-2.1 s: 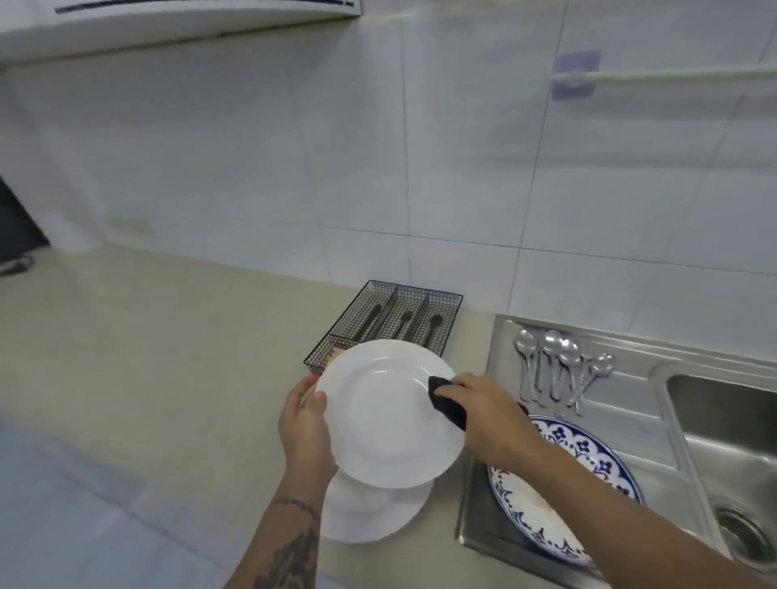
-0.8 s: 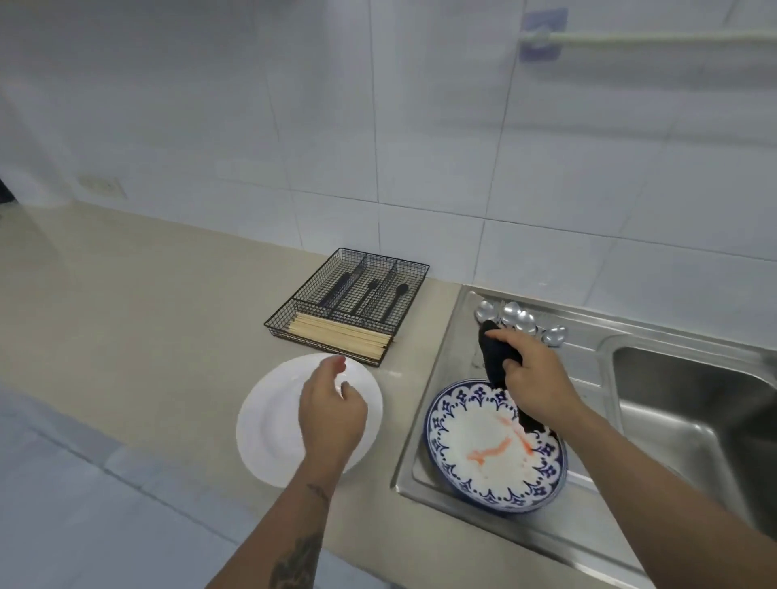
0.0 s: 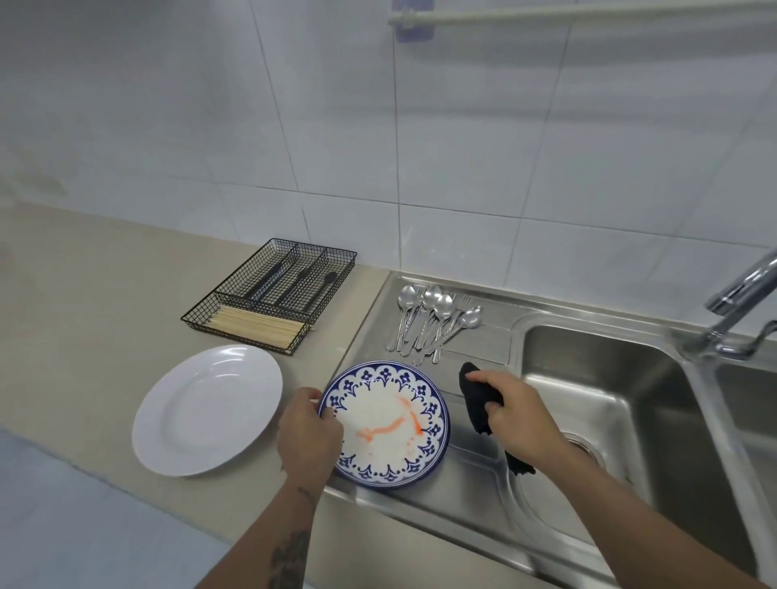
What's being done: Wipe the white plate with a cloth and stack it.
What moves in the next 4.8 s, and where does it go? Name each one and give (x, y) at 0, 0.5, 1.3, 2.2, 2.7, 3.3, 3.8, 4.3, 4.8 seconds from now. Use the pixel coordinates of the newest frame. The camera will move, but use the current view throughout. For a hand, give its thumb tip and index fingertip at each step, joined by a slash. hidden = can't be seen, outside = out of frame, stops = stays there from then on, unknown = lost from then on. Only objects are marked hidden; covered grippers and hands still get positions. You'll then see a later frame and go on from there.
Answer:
blue-patterned plate: (382, 423) (380, 416) (528, 354) (630, 342) (610, 385) (556, 364) (506, 359) (474, 341) (484, 350)
black cloth: (484, 407) (486, 410) (649, 405) (702, 426) (636, 383) (568, 333) (489, 340) (512, 325) (497, 334)
left hand: (329, 413)/(324, 398) (322, 389)/(319, 375) (472, 317)/(473, 287) (606, 304)/(629, 265) (546, 340)/(560, 308) (498, 311)/(502, 284) (453, 305)/(460, 278) (427, 292)/(429, 267) (435, 294)/(437, 272)
right hand: (494, 406)/(467, 376) (500, 411)/(471, 381) (654, 395)/(642, 352) (710, 415)/(707, 369) (634, 403)/(623, 349) (535, 365)/(541, 313) (467, 365)/(460, 314) (483, 345)/(487, 295) (468, 351)/(470, 305)

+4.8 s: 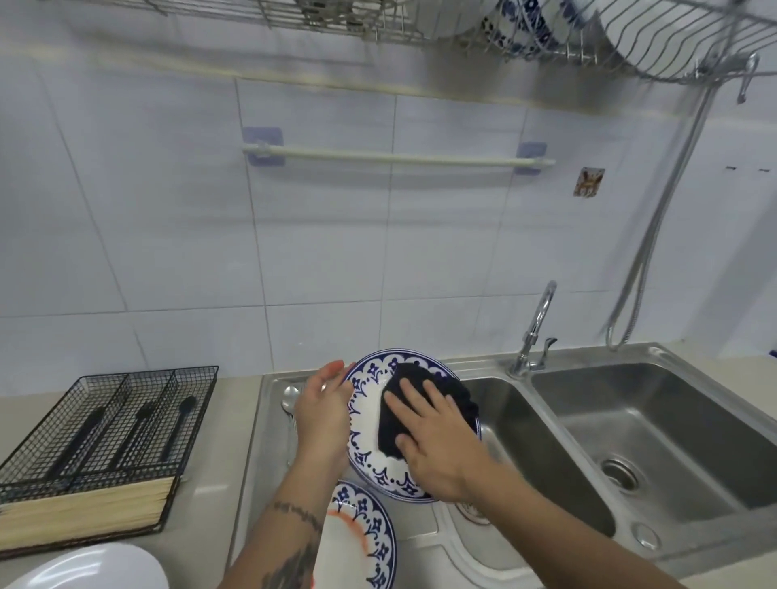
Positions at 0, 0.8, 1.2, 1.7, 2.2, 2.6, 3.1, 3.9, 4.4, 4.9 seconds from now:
blue-patterned plate: (410, 425) (377, 379) (390, 380) (409, 405) (433, 413) (432, 390) (440, 370) (439, 392) (418, 365) (402, 387)
black cloth: (419, 406) (402, 422) (422, 404) (442, 412) (458, 376) (463, 371) (480, 389) (460, 360) (451, 381) (435, 411)
left hand: (352, 387)/(348, 365) (317, 371)/(304, 351) (340, 388)/(338, 369) (397, 402)/(413, 366) (410, 380)/(411, 349) (398, 355)/(393, 326) (398, 347)/(395, 332) (409, 356)/(402, 327) (402, 354)/(419, 306) (357, 377)/(356, 340)
right hand: (400, 431)/(387, 387) (389, 456)/(377, 405) (432, 431)/(411, 408) (452, 406)/(432, 392) (448, 392)/(449, 350) (464, 364)/(474, 319) (481, 391)/(493, 354) (458, 329)/(452, 306) (448, 367)/(443, 352) (432, 426)/(426, 414)

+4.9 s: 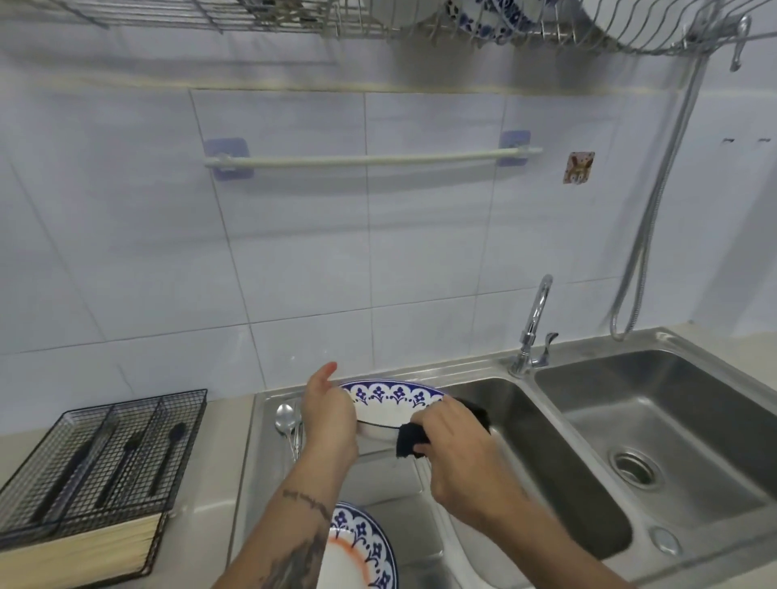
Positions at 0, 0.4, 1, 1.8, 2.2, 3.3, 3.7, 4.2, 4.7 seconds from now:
blue-patterned plate: (391, 406) (416, 448) (402, 436) (162, 572) outside outside stops
blue-patterned plate: (324, 568) (324, 568) (324, 568) (324, 568) (324, 568) (324, 568) outside (339, 567) (412, 471)
black cloth: (425, 432) (440, 415) (411, 444) (218, 487) (156, 504) (266, 515) (382, 518) (448, 510) (525, 434)
left hand: (342, 400)/(339, 359) (368, 414)/(357, 379) (349, 415)/(330, 385) outside/(10, 568) outside outside outside/(239, 581) outside/(256, 564) (370, 487)/(347, 454)
right hand: (424, 449)/(416, 436) (418, 427)/(402, 405) (409, 490)/(377, 433) (250, 511)/(195, 489) (185, 503)/(131, 486) (283, 510)/(241, 491) (394, 514)/(358, 491) (459, 505)/(418, 488) (530, 429)/(501, 397)

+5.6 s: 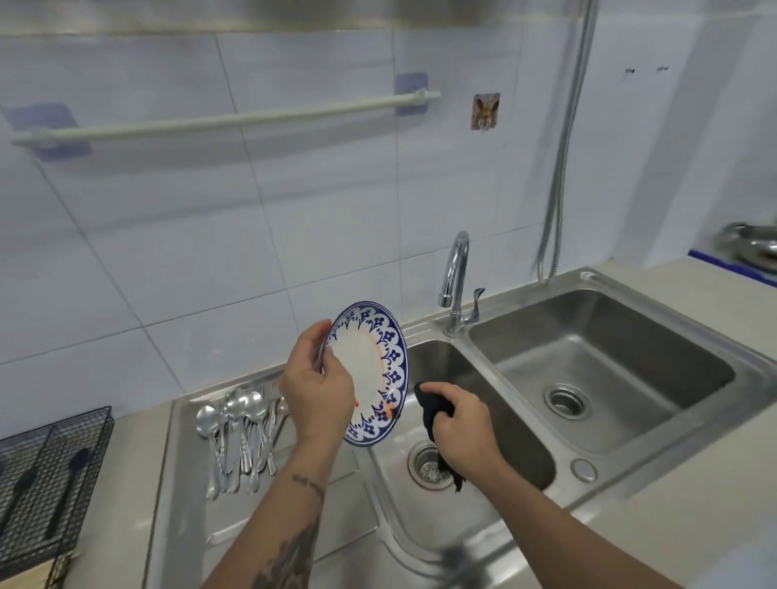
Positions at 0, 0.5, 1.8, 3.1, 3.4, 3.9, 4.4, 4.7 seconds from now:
blue-patterned plate: (363, 373) (388, 364) (423, 407) (399, 384) (366, 378) (391, 399) (378, 385) (358, 359)
black cloth: (437, 420) (464, 422) (398, 399) (358, 370) (396, 386) (382, 388) (403, 391) (378, 382)
left hand: (325, 353)/(327, 323) (363, 341)/(369, 313) (366, 381)/(356, 360) (335, 359)/(325, 342) (311, 361)/(292, 342) (334, 369)/(323, 353) (325, 359)/(314, 341) (300, 363)/(299, 351)
right hand: (445, 416)/(421, 387) (471, 420)/(447, 387) (391, 415)/(379, 371) (361, 400)/(341, 350) (392, 407)/(386, 360) (378, 402)/(374, 356) (405, 413)/(396, 365) (384, 427)/(364, 377)

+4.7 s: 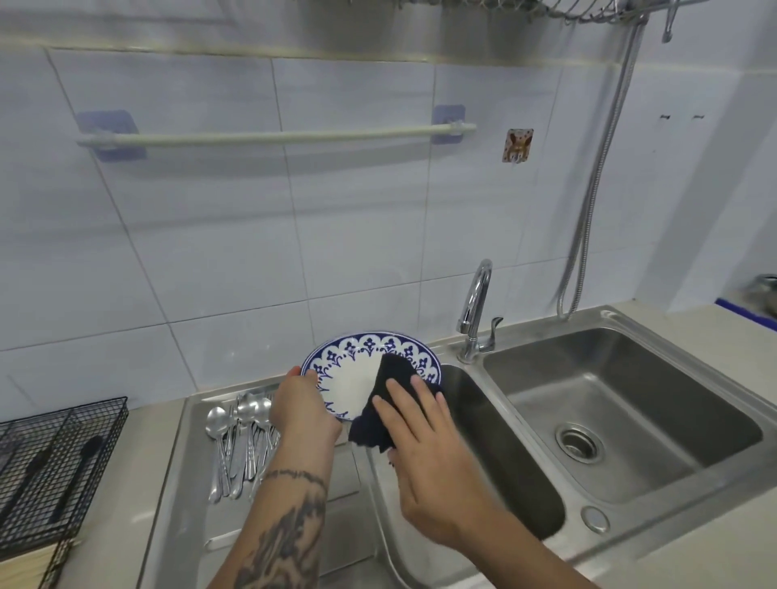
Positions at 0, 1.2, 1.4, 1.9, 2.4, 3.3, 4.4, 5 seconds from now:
blue-patterned plate: (370, 376) (426, 418) (422, 409) (408, 364) (419, 371) (400, 356) (389, 370) (372, 405)
black cloth: (391, 403) (442, 367) (446, 367) (449, 407) (419, 347) (447, 383) (422, 394) (425, 447)
left hand: (314, 375)/(313, 363) (394, 389)/(391, 354) (390, 381)/(386, 347) (374, 358)/(361, 336) (384, 350)/(373, 317) (356, 332)/(335, 293) (378, 376)/(392, 348) (325, 421)/(311, 361)
right hand: (394, 450)/(378, 396) (445, 398)/(444, 347) (449, 377)/(449, 331) (451, 387)/(465, 357) (413, 358)/(411, 308) (457, 357)/(462, 324) (430, 390)/(423, 383) (435, 442)/(411, 427)

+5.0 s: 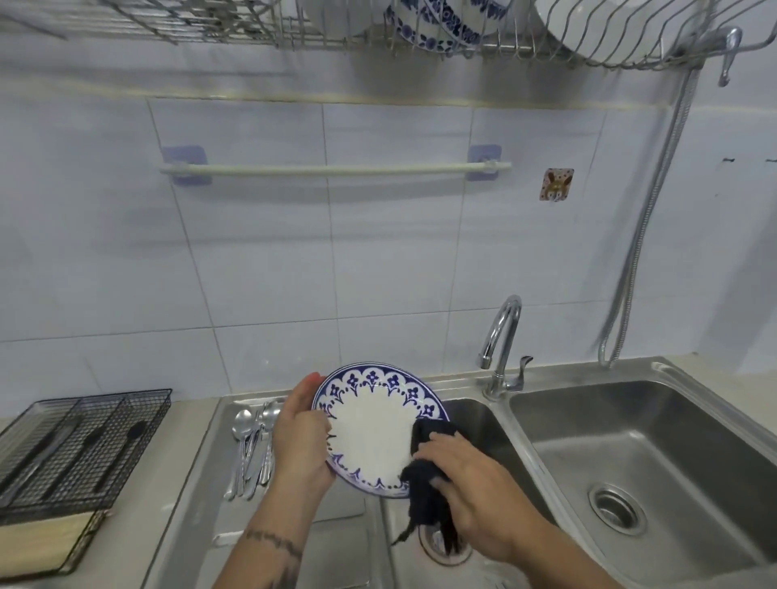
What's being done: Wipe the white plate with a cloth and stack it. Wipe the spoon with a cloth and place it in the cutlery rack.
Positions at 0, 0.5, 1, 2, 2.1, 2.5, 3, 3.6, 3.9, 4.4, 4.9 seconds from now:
blue-patterned plate: (380, 429) (394, 460) (271, 490) outside outside outside outside outside outside outside outside
black cloth: (429, 480) (409, 462) (296, 477) (158, 580) outside outside outside outside stops
left hand: (329, 437)/(324, 377) (352, 449)/(347, 392) (194, 476)/(180, 442) outside outside outside outside outside outside outside outside
right hand: (433, 474)/(410, 456) (410, 477)/(390, 418) (277, 501)/(242, 446) outside/(70, 583) outside outside outside outside outside outside outside

